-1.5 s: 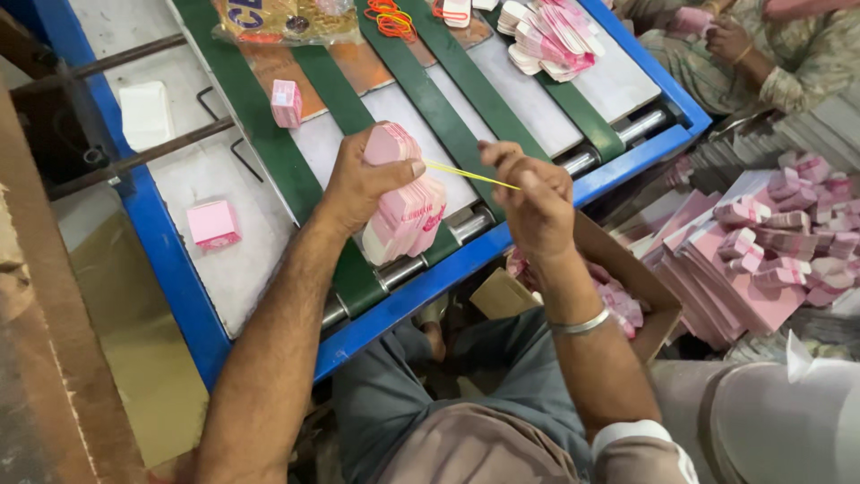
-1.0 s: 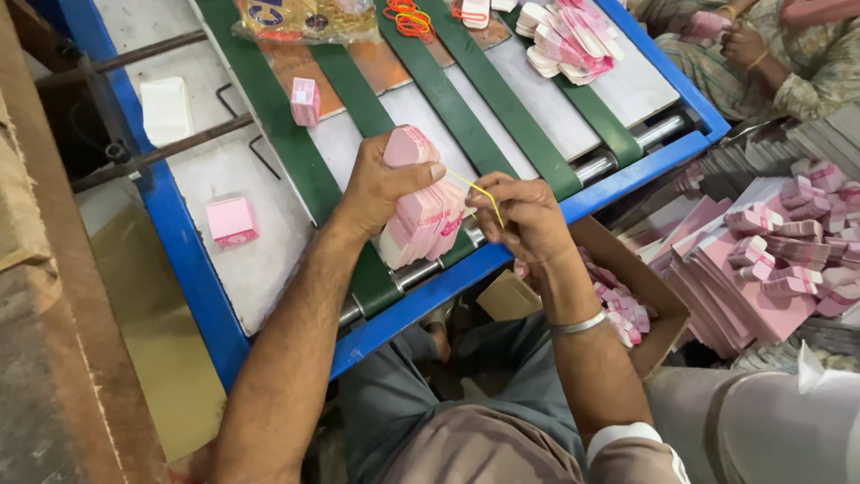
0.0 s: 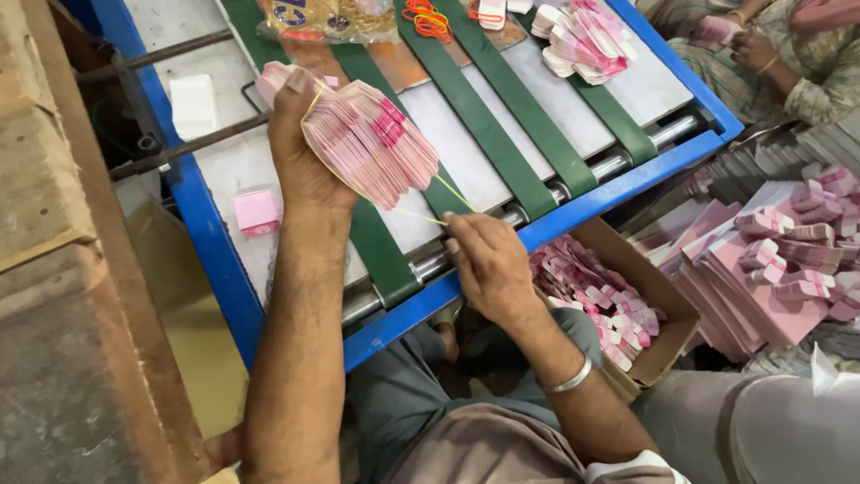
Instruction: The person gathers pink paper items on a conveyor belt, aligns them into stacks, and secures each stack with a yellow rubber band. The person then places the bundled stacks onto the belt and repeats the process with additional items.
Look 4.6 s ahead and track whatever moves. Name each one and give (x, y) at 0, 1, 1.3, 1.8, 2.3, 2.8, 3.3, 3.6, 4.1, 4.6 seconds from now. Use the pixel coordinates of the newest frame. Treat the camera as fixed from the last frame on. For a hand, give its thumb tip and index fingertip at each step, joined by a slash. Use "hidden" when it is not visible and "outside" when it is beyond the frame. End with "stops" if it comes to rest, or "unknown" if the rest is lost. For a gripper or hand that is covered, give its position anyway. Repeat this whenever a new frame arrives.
stack of pink paper cartons: (360, 137) (401, 203) (436, 218) (448, 225) (441, 199) (432, 175) (421, 164) (407, 163) (409, 161) (422, 184)
yellow rubber band: (441, 204) (457, 201) (482, 177) (491, 163) (494, 214) (447, 225) (455, 232) (455, 222) (452, 226) (471, 188)
left hand: (295, 82)/(317, 76) (391, 157)/(409, 138) (435, 183)/(465, 164) (444, 205)/(464, 179) (467, 185)/(451, 172) (460, 147)/(434, 141) (402, 102)/(399, 106) (371, 99)/(377, 103) (384, 106)/(379, 105) (387, 116)/(414, 122)
right hand: (453, 244)/(449, 216) (525, 171)/(465, 158) (515, 138)/(508, 137) (497, 162)/(491, 163) (537, 267)/(489, 237) (410, 299)/(416, 237) (403, 276)/(416, 226) (456, 244)/(461, 215) (471, 213)/(469, 214) (469, 188)/(467, 188)

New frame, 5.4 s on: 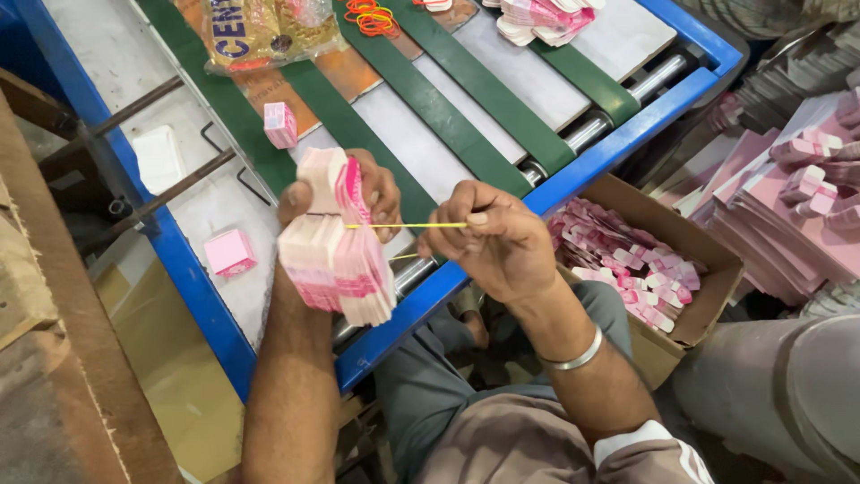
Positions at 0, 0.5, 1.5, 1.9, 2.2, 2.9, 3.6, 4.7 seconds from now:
stack of pink paper cartons: (335, 239) (348, 248) (367, 227) (388, 234) (381, 238) (344, 244) (390, 240) (430, 260)
yellow rubber band: (407, 226) (450, 230) (455, 260) (475, 238) (469, 256) (461, 264) (472, 238) (470, 228)
left hand: (293, 186)/(363, 204) (321, 211)/(385, 208) (324, 184)/(380, 170) (374, 209)/(409, 189) (356, 203)/(398, 185) (294, 191)/(378, 205) (362, 221)/(412, 197) (450, 224)/(437, 150)
right hand: (460, 229)/(450, 231) (533, 251)/(511, 226) (453, 324)/(491, 187) (518, 237)/(498, 172) (461, 296)/(490, 193) (539, 308)/(518, 210) (529, 233)/(509, 164) (434, 249)/(457, 178)

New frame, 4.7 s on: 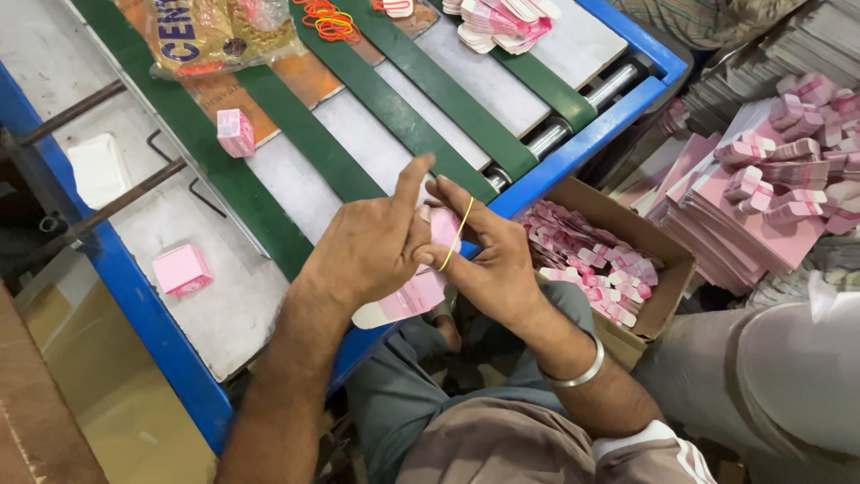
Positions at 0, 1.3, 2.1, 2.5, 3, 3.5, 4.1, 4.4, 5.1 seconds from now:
stack of pink paper cartons: (417, 269) (414, 223) (405, 239) (400, 238) (414, 220) (416, 205) stops
yellow rubber band: (457, 234) (444, 216) (386, 235) (381, 228) (392, 231) (394, 222) (406, 220) (404, 231) (400, 240)
left hand: (436, 230)/(421, 154) (438, 254)/(419, 216) (370, 206)/(357, 213) (356, 195)/(356, 188) (376, 222)/(376, 189) (408, 256)/(374, 184) (398, 252)/(389, 211) (396, 260)/(385, 228) (426, 272)/(371, 184)
right hand: (420, 257)/(442, 183) (441, 252)/(437, 196) (426, 270)/(427, 224) (427, 261)/(428, 224) (435, 243)/(444, 201) (430, 231)/(425, 162) (437, 234)/(432, 159) (430, 233)/(425, 148) (463, 208)/(447, 136)

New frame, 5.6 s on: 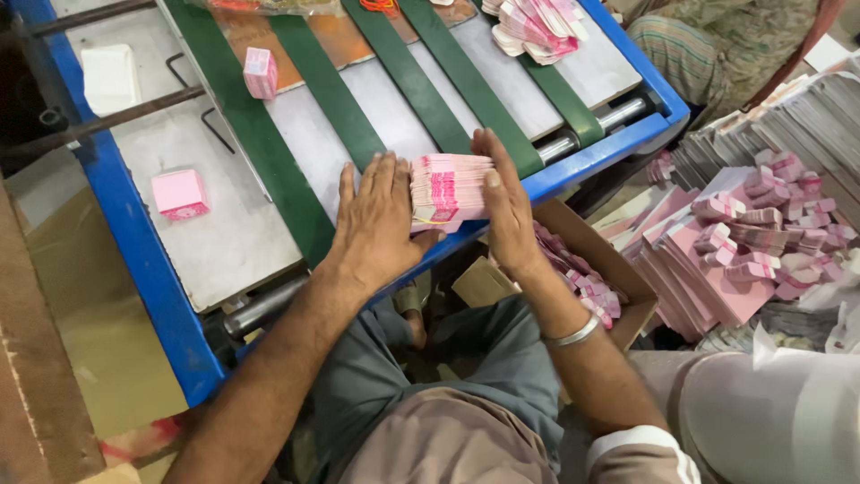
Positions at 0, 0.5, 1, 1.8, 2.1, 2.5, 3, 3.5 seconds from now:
stack of pink paper cartons: (446, 190) (430, 194) (419, 99) (387, 126) (393, 134) (397, 135) (407, 135) (407, 136)
yellow rubber band: (422, 221) (411, 178) (399, 130) (393, 133) (391, 134) (398, 125) (408, 130) (411, 143)
left hand: (439, 237)/(400, 158) (437, 238)/(404, 160) (419, 152)/(385, 87) (401, 173)/(370, 108) (400, 174)/(371, 111) (395, 149)/(371, 97) (386, 137)/(363, 92) (404, 168)/(377, 91)
right hand: (485, 175)/(487, 130) (415, 196)/(435, 108) (434, 145)/(428, 62) (377, 161)/(375, 60) (400, 161)/(406, 84) (402, 145)/(425, 98) (427, 138)/(423, 100) (423, 177)/(429, 112)

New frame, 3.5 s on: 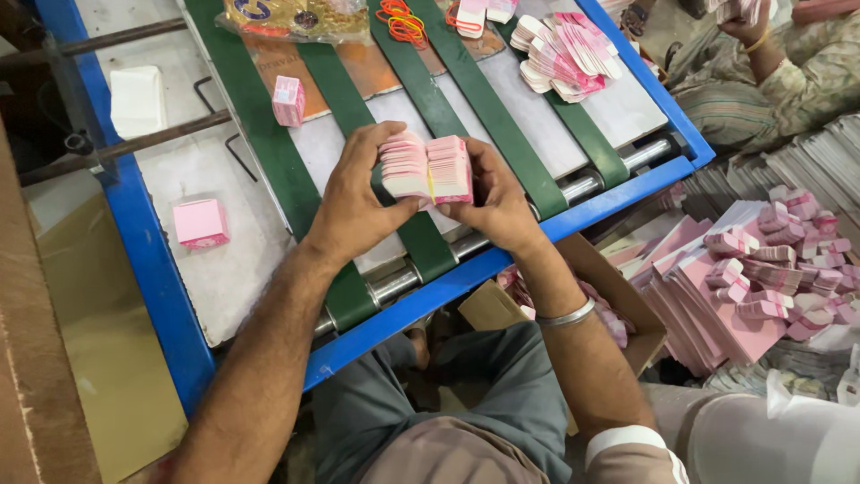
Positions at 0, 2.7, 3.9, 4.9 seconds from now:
stack of pink paper cartons: (426, 169) outside outside outside
stack of pink paper cartons: (566, 54) (566, 54) (557, 67) (547, 47)
left hand: (422, 203)/(399, 127) (446, 221)/(421, 174) (443, 218)/(422, 177) (437, 221)/(422, 177)
right hand: (441, 211)/(450, 143) (567, 7)/(586, 3) (553, 93)/(578, 42) (551, 82)/(572, 55)

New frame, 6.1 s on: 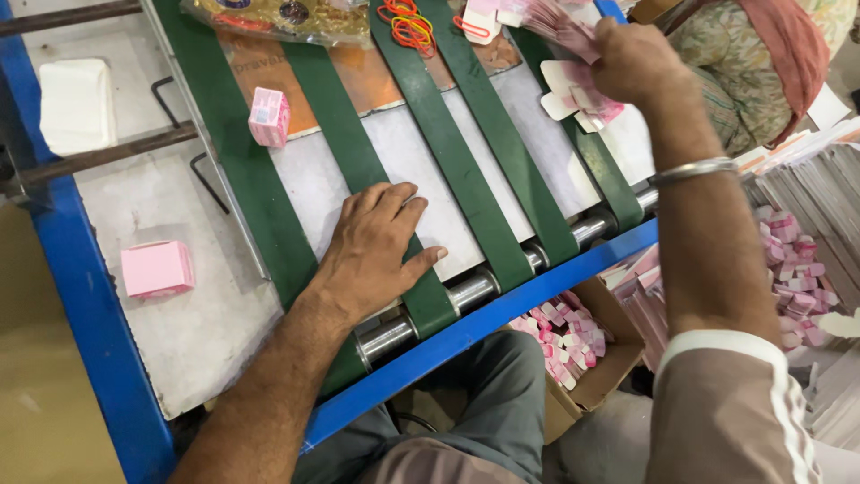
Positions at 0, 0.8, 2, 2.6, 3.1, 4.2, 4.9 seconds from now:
stack of pink paper cartons: (558, 24) (548, 28) (433, 199) (441, 202) (408, 206) (409, 210) (398, 208)
left hand: (437, 256)/(423, 202) (436, 255)/(420, 201) (418, 231)/(408, 170) (427, 236)/(409, 166) (385, 264)/(369, 159) (391, 248)/(354, 161) (387, 248)/(354, 178)
right hand: (587, 63)/(598, 44) (563, 68)/(584, 42) (472, 225)/(461, 165) (462, 224)/(474, 197) (440, 249)/(451, 165) (440, 245)/(467, 175) (435, 244)/(456, 184)

